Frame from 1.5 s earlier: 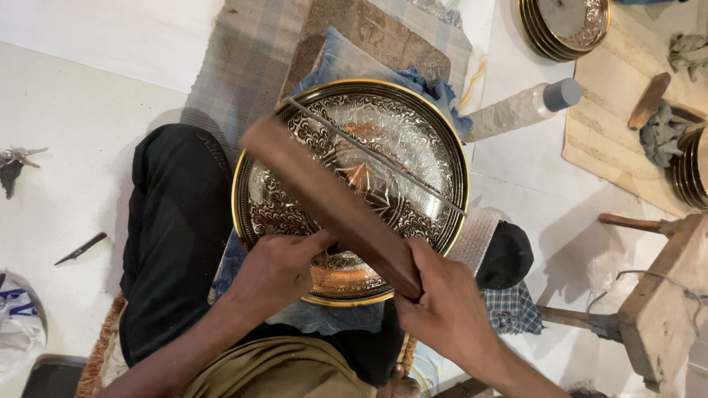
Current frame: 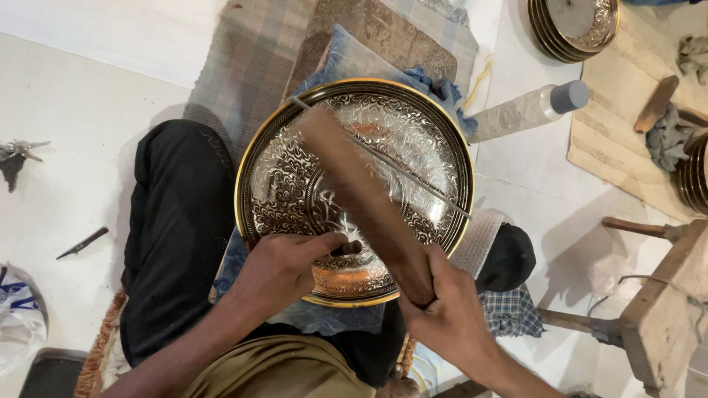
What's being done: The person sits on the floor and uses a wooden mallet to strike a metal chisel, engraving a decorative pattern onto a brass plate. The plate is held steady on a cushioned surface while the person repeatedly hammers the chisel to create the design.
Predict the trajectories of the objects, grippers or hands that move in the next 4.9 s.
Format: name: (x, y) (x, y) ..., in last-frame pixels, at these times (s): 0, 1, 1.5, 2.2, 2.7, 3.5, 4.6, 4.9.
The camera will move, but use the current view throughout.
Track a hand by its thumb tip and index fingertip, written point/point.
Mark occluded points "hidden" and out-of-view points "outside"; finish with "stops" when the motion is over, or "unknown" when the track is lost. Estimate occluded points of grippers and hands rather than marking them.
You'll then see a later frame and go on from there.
wooden mallet stick: (368, 206) (385, 225) (426, 198) (364, 218) (426, 279) (449, 241) (464, 243) (398, 242)
dark metal chisel: (345, 249) (353, 250) (350, 245) (333, 229) (355, 255) stops
left hand: (308, 264)/(341, 237) (322, 262)/(352, 238) (314, 262)/(345, 231) (305, 249)/(334, 219) (329, 253)/(366, 245) (337, 254)/(374, 243) (333, 257)/(367, 243) (323, 257)/(367, 246)
right hand: (403, 292)/(417, 261) (406, 310)/(417, 277) (413, 294)/(427, 266) (391, 300)/(401, 264) (366, 335)/(389, 315) (410, 310)/(429, 292) (403, 302)/(421, 284) (398, 309)/(414, 288)

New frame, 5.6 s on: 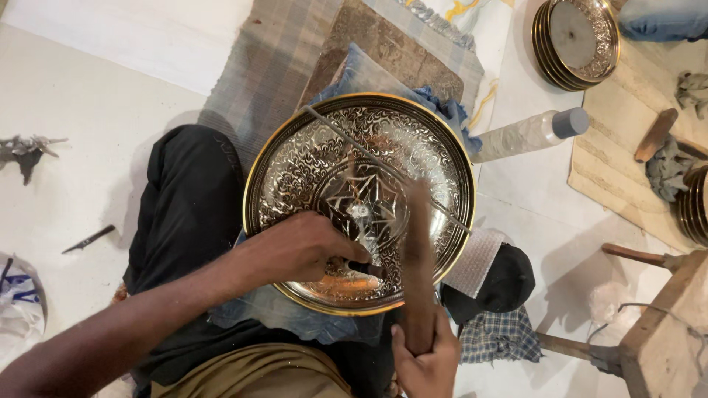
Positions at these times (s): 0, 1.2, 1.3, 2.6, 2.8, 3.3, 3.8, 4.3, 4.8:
wooden mallet stick: (418, 269) (494, 282) (413, 256) (502, 231) (481, 256) (406, 297) (396, 286) (503, 330) (475, 275)
dark metal chisel: (361, 268) (364, 265) (362, 264) (298, 213) (320, 188) (352, 251) (347, 251) (345, 255) (317, 219)
left hand: (324, 264)/(372, 260) (340, 277)/(369, 254) (341, 276)/(367, 252) (319, 210)/(319, 181) (324, 203)/(340, 166) (326, 247)/(367, 244) (311, 244)/(366, 244) (309, 244)/(359, 246) (324, 233)/(330, 206)
right hand: (397, 326)/(419, 304) (401, 325)/(420, 304) (401, 321)/(422, 300) (422, 270)/(439, 264) (402, 284)/(421, 278) (356, 340)/(378, 334) (348, 340)/(369, 330) (393, 336)/(414, 330) (399, 309)/(415, 306)

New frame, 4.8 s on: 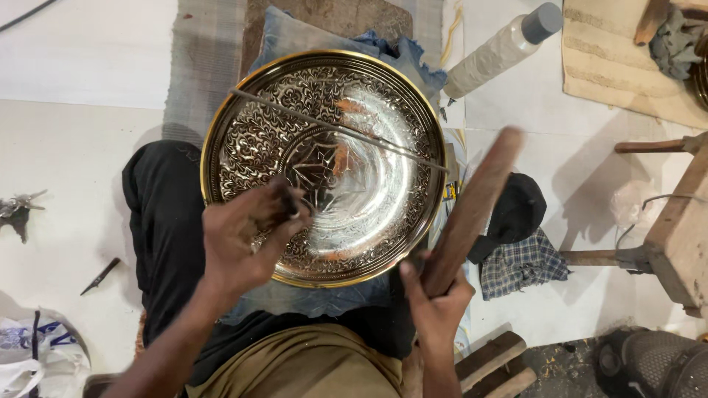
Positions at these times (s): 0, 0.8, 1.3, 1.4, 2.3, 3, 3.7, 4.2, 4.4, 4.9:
wooden mallet stick: (471, 213) (468, 200) (405, 203) (371, 203) (296, 200) (291, 185) (306, 214) (308, 193) (313, 194) (335, 173)
dark metal chisel: (288, 201) (224, 126) (305, 232) (309, 234) (308, 237) (311, 237) (315, 235) (318, 234) (322, 233) (327, 229)
left hand: (299, 214)/(297, 185) (238, 131)/(232, 113) (292, 252)/(304, 220) (294, 258)/(303, 222) (294, 261)/(304, 223) (299, 264)/(303, 225) (300, 263)/(308, 222) (301, 263)/(311, 224) (300, 261)/(312, 224) (300, 259)/(315, 218)
right hand: (404, 266)/(420, 259) (404, 253)/(416, 246) (389, 265)/(409, 254) (387, 267)/(405, 243) (408, 261)/(401, 223) (403, 256)/(398, 223) (406, 255)/(397, 221) (402, 256)/(399, 221) (402, 260)/(397, 223) (389, 247)/(386, 219)

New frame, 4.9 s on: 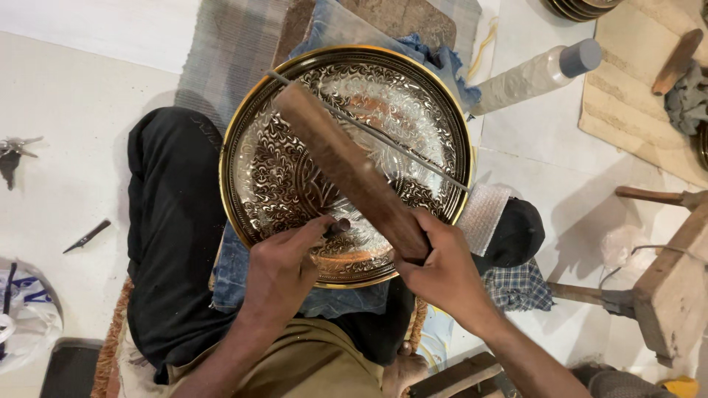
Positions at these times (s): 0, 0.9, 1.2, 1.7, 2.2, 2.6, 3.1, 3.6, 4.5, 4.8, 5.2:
wooden mallet stick: (354, 174) (322, 192) (373, 179) (440, 260) (381, 204) (342, 210) (343, 184) (339, 204) (362, 200) (367, 205) (417, 190)
dark metal chisel: (335, 228) (325, 230) (315, 230) (336, 222) (338, 231) (337, 231) (336, 232) (339, 232) (343, 233) (345, 233) (352, 231)
left hand: (302, 254)/(325, 216) (306, 255)/(319, 218) (303, 238)/(316, 211) (306, 235)/(338, 211) (308, 238)/(337, 218) (304, 241)/(335, 214) (301, 242)/(335, 214) (307, 241)/(338, 217) (306, 252)/(333, 233) (305, 247)/(339, 225) (311, 240)/(348, 218)
right hand: (397, 257)/(398, 228) (409, 260)/(406, 223) (409, 262)/(425, 231) (370, 325)/(394, 294) (380, 290)/(400, 255) (409, 299)/(411, 255) (402, 289)/(411, 253) (408, 294)/(415, 253) (412, 291)/(420, 252) (407, 289)/(417, 252) (407, 277)/(421, 257)

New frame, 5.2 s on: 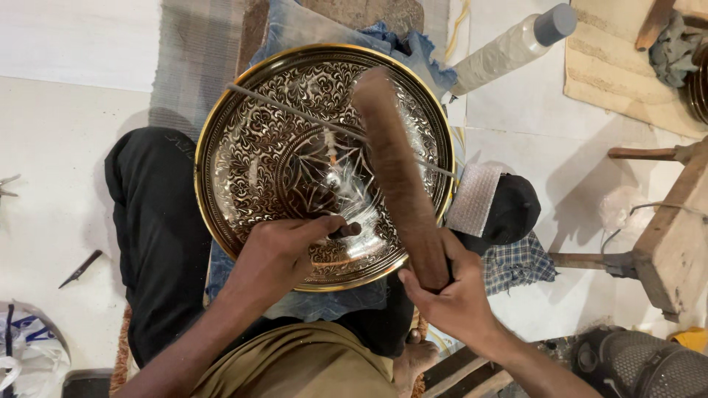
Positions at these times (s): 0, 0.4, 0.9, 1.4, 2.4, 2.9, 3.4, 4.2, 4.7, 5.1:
wooden mallet stick: (403, 181) (342, 205) (332, 208) (458, 221) (428, 215) (387, 221) (440, 230) (456, 246) (475, 255) (489, 252)
dark metal chisel: (343, 231) (334, 233) (325, 234) (353, 226) (356, 239) (354, 240) (357, 242) (358, 246) (364, 248) (364, 247)
left hand: (303, 246)/(337, 219) (303, 256)/(329, 226) (301, 246)/(321, 218) (311, 241)/(352, 216) (312, 242)/(361, 226) (314, 244)/(359, 226) (315, 245)/(361, 228) (315, 243)/(361, 233) (321, 240)/(371, 237) (320, 244)/(369, 233)
right hand: (403, 270)/(415, 249) (413, 277)/(420, 243) (418, 279)/(419, 240) (388, 293)/(405, 272) (409, 282)/(420, 264) (406, 288)/(417, 268) (404, 290)/(417, 271) (400, 294)/(415, 281) (401, 305)/(420, 289) (408, 291)/(430, 278)

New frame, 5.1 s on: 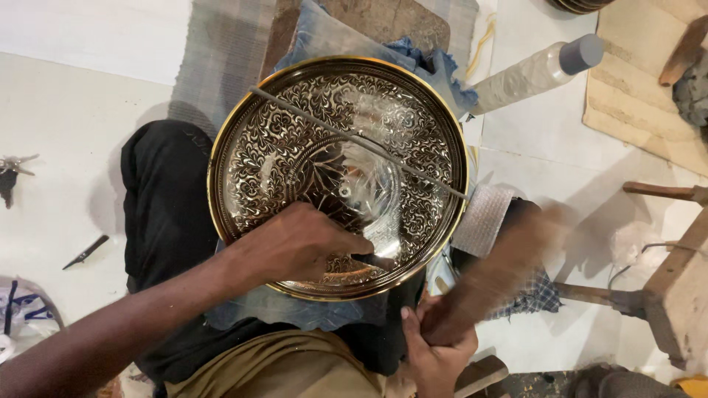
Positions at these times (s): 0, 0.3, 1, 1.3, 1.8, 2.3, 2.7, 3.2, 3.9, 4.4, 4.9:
wooden mallet stick: (496, 276) (513, 303) (548, 196) (529, 184) (450, 225) (397, 226) (329, 217) (297, 219) (302, 230) (302, 218) (309, 229)
dark metal chisel: (368, 260) (367, 259) (214, 206) (224, 211) (237, 105) (305, 244) (304, 249) (303, 253) (304, 262) stops
left hand: (324, 252)/(375, 246) (321, 258)/(369, 245) (243, 203)/(233, 186) (243, 197)/(243, 185) (254, 109)/(256, 87) (292, 257)/(302, 228) (287, 266)/(297, 236) (287, 271)/(298, 246) (287, 276)/(299, 239) (289, 278)/(301, 239) (292, 275)/(304, 244)
right hand: (409, 308)/(432, 297) (401, 314)/(419, 303) (449, 231)/(469, 221) (442, 234)/(462, 223) (392, 273)/(408, 265) (380, 294)/(400, 273) (404, 290)/(402, 240) (414, 286)/(409, 242) (413, 287)/(405, 241) (421, 294)/(406, 255) (414, 291)/(406, 245)

